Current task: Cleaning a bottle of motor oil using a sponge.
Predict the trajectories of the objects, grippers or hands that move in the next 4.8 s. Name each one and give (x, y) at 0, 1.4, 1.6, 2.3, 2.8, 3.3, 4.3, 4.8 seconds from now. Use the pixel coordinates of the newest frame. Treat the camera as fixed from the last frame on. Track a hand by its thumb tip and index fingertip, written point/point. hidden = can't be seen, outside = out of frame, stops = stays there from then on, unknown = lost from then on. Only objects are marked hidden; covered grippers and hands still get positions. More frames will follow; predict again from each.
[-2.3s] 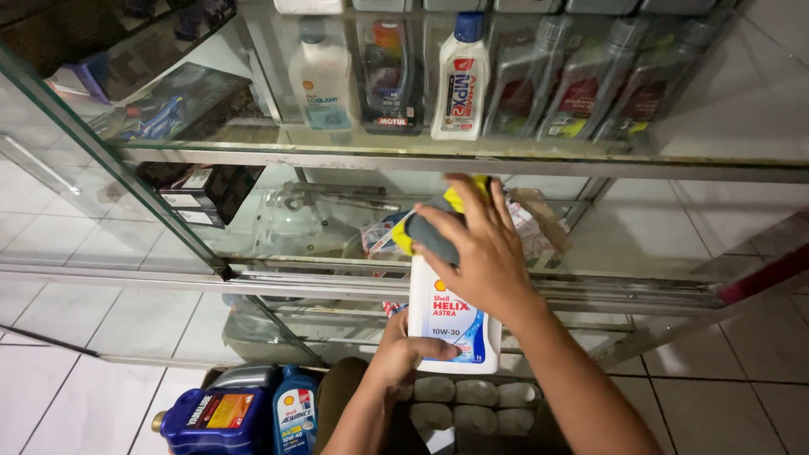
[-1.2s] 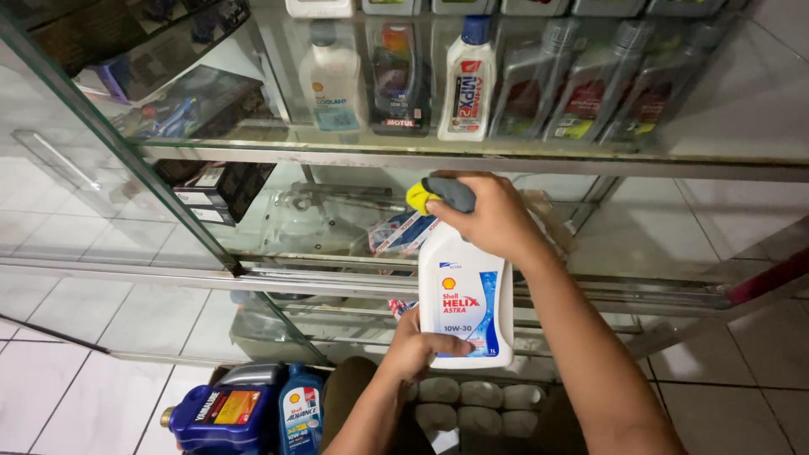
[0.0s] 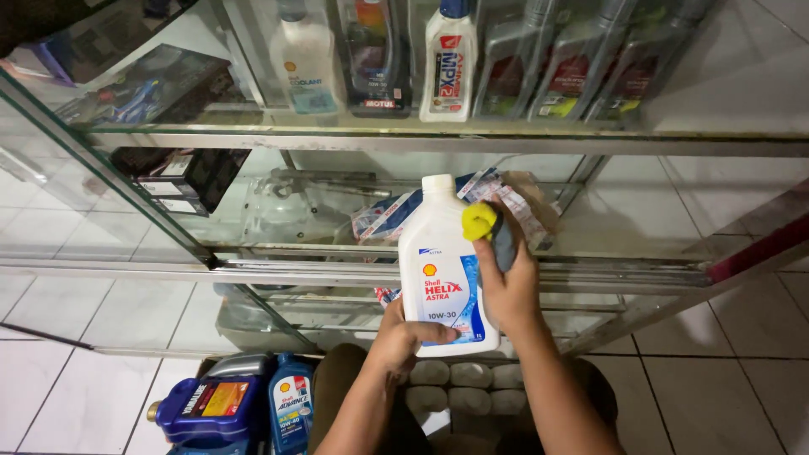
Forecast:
white Shell Helix oil bottle: (445, 272) (452, 283) (482, 325) (457, 332) (470, 350) (445, 270) (439, 270) (430, 263)
yellow and grey sponge cloth: (490, 231) (483, 335) (525, 396) (574, 323) (571, 310) (455, 313) (424, 219) (463, 238)
left hand: (442, 343)/(449, 305) (450, 364)/(451, 319) (470, 409)/(463, 351) (387, 388)/(372, 315) (424, 418)/(426, 353) (416, 342)/(414, 311) (421, 325)/(416, 312) (422, 315)/(419, 307)
right hand: (475, 247)/(495, 205) (470, 348)/(493, 304) (515, 400)/(533, 364) (534, 346)/(543, 301) (534, 335)/(552, 281) (438, 348)/(446, 293) (395, 244)/(412, 204) (443, 269)/(448, 223)

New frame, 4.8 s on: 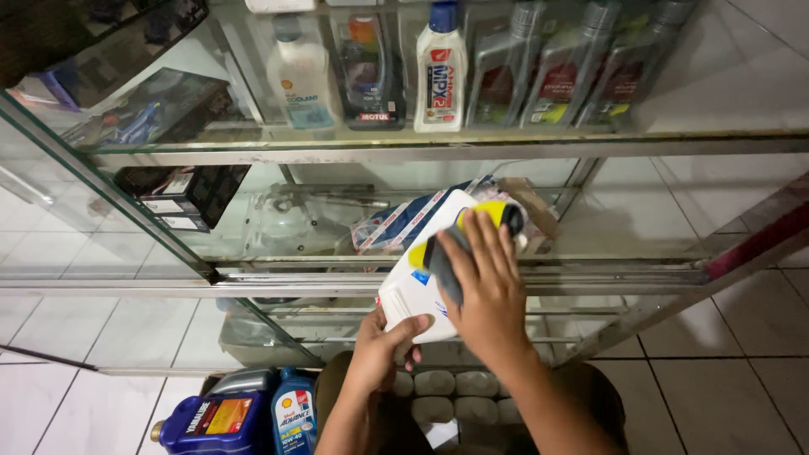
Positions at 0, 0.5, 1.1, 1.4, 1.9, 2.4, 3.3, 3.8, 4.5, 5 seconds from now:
white Shell Helix oil bottle: (427, 272) (452, 270) (459, 248) (431, 284) (441, 256) (467, 251) (457, 286) (456, 273) (451, 253) (463, 254)
yellow and grey sponge cloth: (458, 246) (536, 308) (416, 302) (426, 240) (451, 286) (412, 294) (470, 227) (484, 215) (487, 248) (465, 311)
left hand: (421, 324)/(418, 317) (426, 331)/(425, 325) (424, 334)/(420, 322) (425, 341)/(416, 322) (422, 331)/(416, 319) (424, 340)/(420, 340) (419, 327)/(403, 303) (414, 299)/(373, 270) (455, 269)/(412, 223) (447, 255)/(417, 221)
right hand: (440, 278)/(443, 231) (525, 317)/(539, 283) (392, 342)/(395, 288) (397, 277)/(399, 236) (422, 319)/(432, 273) (399, 337)/(390, 283) (455, 236)/(475, 208) (482, 224)/(506, 207) (472, 272)/(509, 230) (452, 331)/(466, 293)

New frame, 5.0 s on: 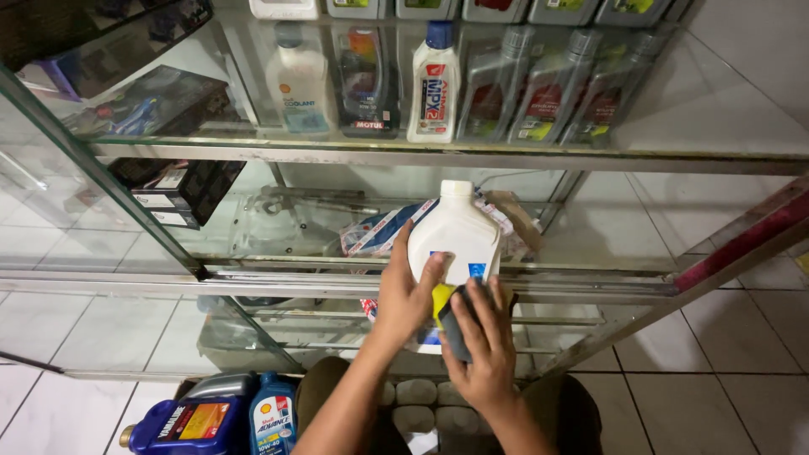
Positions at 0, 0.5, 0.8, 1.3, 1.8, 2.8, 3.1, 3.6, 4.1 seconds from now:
white Shell Helix oil bottle: (455, 259) (451, 275) (451, 291) (452, 276) (459, 267) (452, 265) (446, 272) (454, 267) (447, 246)
yellow and grey sponge cloth: (455, 313) (474, 205) (417, 219) (479, 203) (466, 319) (458, 331) (470, 251) (470, 318) (458, 266)
left hand: (440, 259)/(412, 225) (444, 250)/(423, 231) (437, 261)/(419, 240) (446, 252)/(428, 233) (444, 253)/(431, 234) (438, 249)/(426, 237) stops
right hand: (442, 333)/(457, 296) (464, 213)/(486, 182) (400, 235)/(403, 205) (476, 220)/(489, 193) (447, 361)/(480, 307) (452, 346)/(468, 300) (465, 265)/(491, 216) (467, 340)/(466, 293) (437, 299)/(444, 253)

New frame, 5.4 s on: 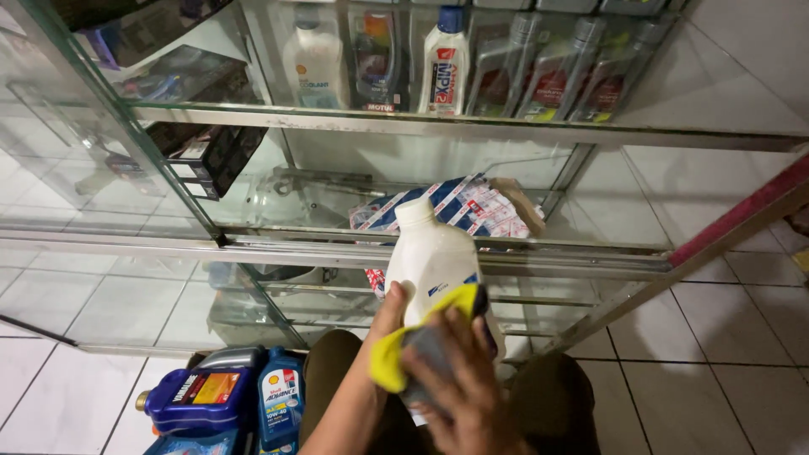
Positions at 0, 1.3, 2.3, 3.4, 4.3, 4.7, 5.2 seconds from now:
white Shell Helix oil bottle: (436, 284) (392, 274) (429, 305) (441, 322) (415, 295) (436, 277) (433, 290)
yellow and grey sponge cloth: (423, 341) (429, 298) (461, 256) (484, 265) (487, 325) (483, 343) (482, 305)
left hand: (394, 292)/(431, 292) (387, 301)/(387, 263) (425, 338)/(436, 291) (430, 345)/(440, 316) (387, 304)/(394, 252) (397, 300)/(405, 254) (425, 340)/(419, 290)
right hand: (419, 394)/(413, 344) (432, 344)/(440, 300) (454, 277)/(469, 232) (474, 282)/(474, 257) (455, 371)/(467, 318) (469, 338)/(481, 328) (483, 348)/(485, 278)

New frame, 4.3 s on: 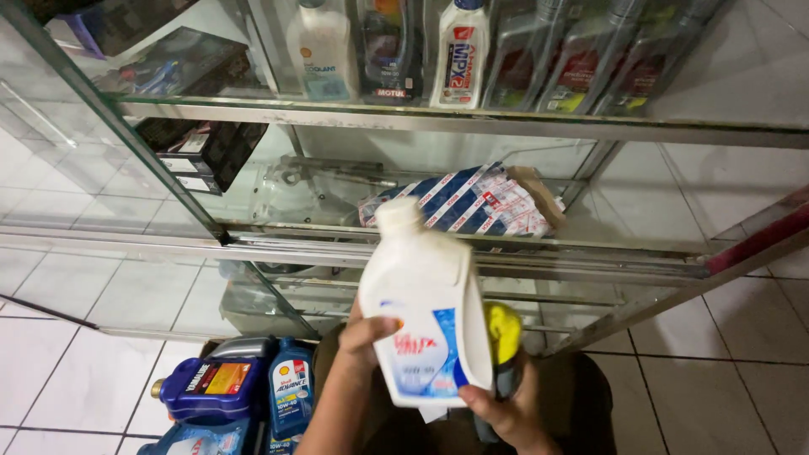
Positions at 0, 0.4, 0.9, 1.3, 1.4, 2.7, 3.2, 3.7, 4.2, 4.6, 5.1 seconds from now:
white Shell Helix oil bottle: (425, 310) (449, 294) (445, 303) (460, 313) (413, 327) (434, 298) (432, 317) (413, 308) (468, 285) (467, 263) (448, 254)
yellow and grey sponge cloth: (504, 344) (500, 366) (501, 329) (421, 318) (424, 288) (513, 340) (518, 295) (498, 281) (577, 334) (477, 363) (446, 320)
left hand: (394, 321)/(402, 261) (404, 328)/(414, 267) (435, 360)/(429, 303) (445, 363)/(432, 296) (427, 370)/(418, 303) (409, 370)/(397, 299) (433, 387)/(429, 315) (396, 379)/(395, 307) (410, 315)/(414, 272) (454, 335)/(469, 297) (424, 297)/(441, 295)
right hand: (469, 394)/(482, 334) (484, 357)/(498, 351) (501, 379)/(504, 297) (407, 371)/(395, 301) (428, 310)/(418, 256) (511, 346)/(520, 316) (491, 324)/(524, 277) (490, 302)/(504, 257) (519, 356)/(567, 311) (460, 350)/(477, 348) (441, 344)/(439, 286)

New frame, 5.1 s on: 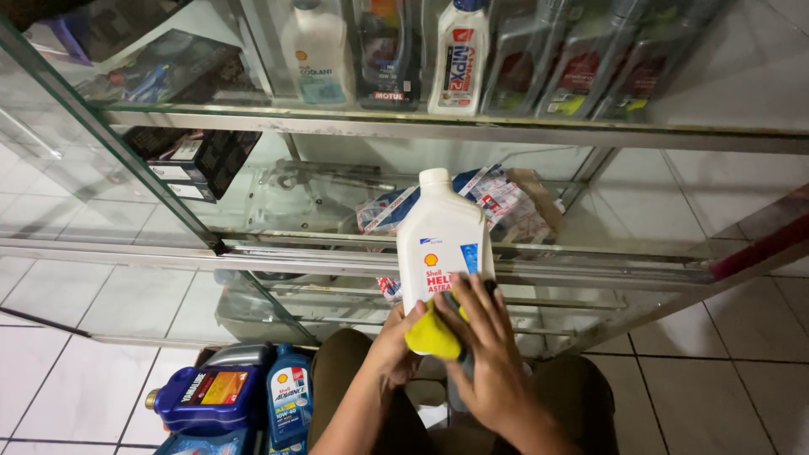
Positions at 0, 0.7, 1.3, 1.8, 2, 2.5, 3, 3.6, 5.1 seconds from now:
white Shell Helix oil bottle: (445, 259) (451, 239) (439, 256) (434, 276) (439, 272) (448, 267) (435, 268) stops
yellow and grey sponge cloth: (445, 329) (402, 269) (444, 284) (424, 201) (426, 181) (397, 231) (448, 258) (470, 251) (440, 238)
left hand: (421, 303)/(439, 301) (419, 323)/(417, 298) (419, 323)/(430, 295) (423, 320)/(434, 296) (422, 322)/(435, 299) (425, 321)/(436, 298) (427, 324)/(436, 297) (429, 325)/(439, 301) (430, 314)/(438, 295)
right hand: (440, 352)/(437, 294) (374, 308)/(367, 268) (426, 314)/(455, 260) (408, 222)/(422, 170) (406, 185)/(419, 168) (354, 258)/(384, 230) (430, 286)/(444, 235) (451, 274)/(465, 226) (415, 265)/(418, 224)

